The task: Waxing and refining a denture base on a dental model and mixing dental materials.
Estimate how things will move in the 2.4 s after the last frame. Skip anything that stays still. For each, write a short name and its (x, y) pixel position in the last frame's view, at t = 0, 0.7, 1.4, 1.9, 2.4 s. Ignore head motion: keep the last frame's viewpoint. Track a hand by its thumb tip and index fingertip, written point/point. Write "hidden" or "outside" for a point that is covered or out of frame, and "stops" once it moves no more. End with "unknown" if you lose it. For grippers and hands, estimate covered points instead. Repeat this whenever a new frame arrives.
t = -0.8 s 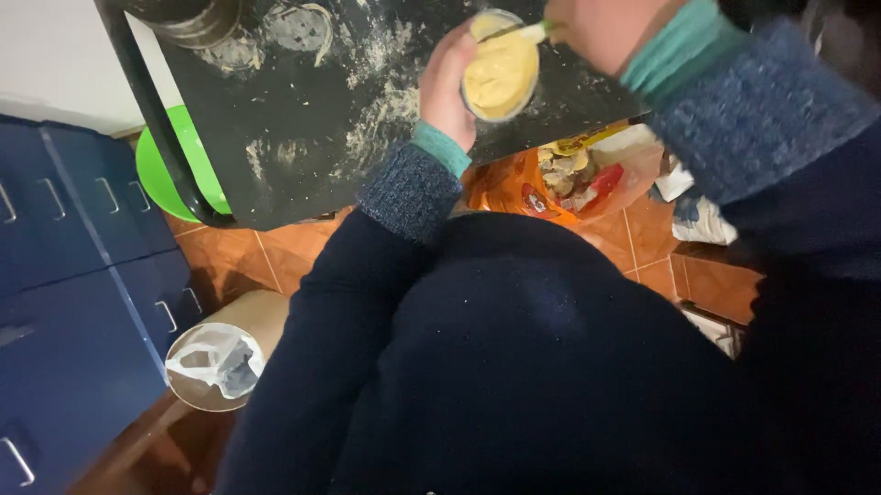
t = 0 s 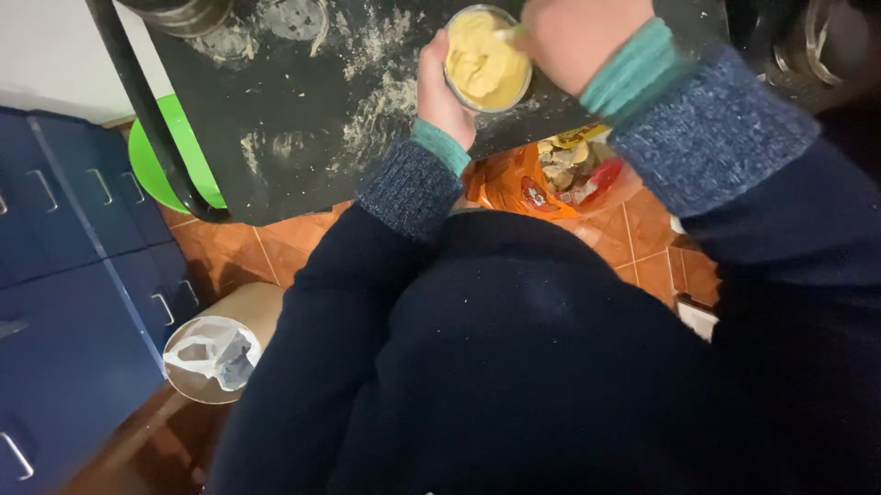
clear cup of yellow paste: (486, 59) (480, 56) (475, 60) (478, 59) (464, 48)
green mixing spatula: (516, 33) (527, 46) (513, 80) (533, 50) (575, 62)
left hand: (432, 37)/(468, 24) (429, 33)/(468, 23) (431, 32)/(470, 26) (423, 25)/(476, 21) (410, 20)/(450, 12)
right hand: (520, 42)/(544, 33) (530, 52)/(550, 48) (525, 69)/(541, 65) (555, 65)/(544, 40) (620, 67)/(595, 56)

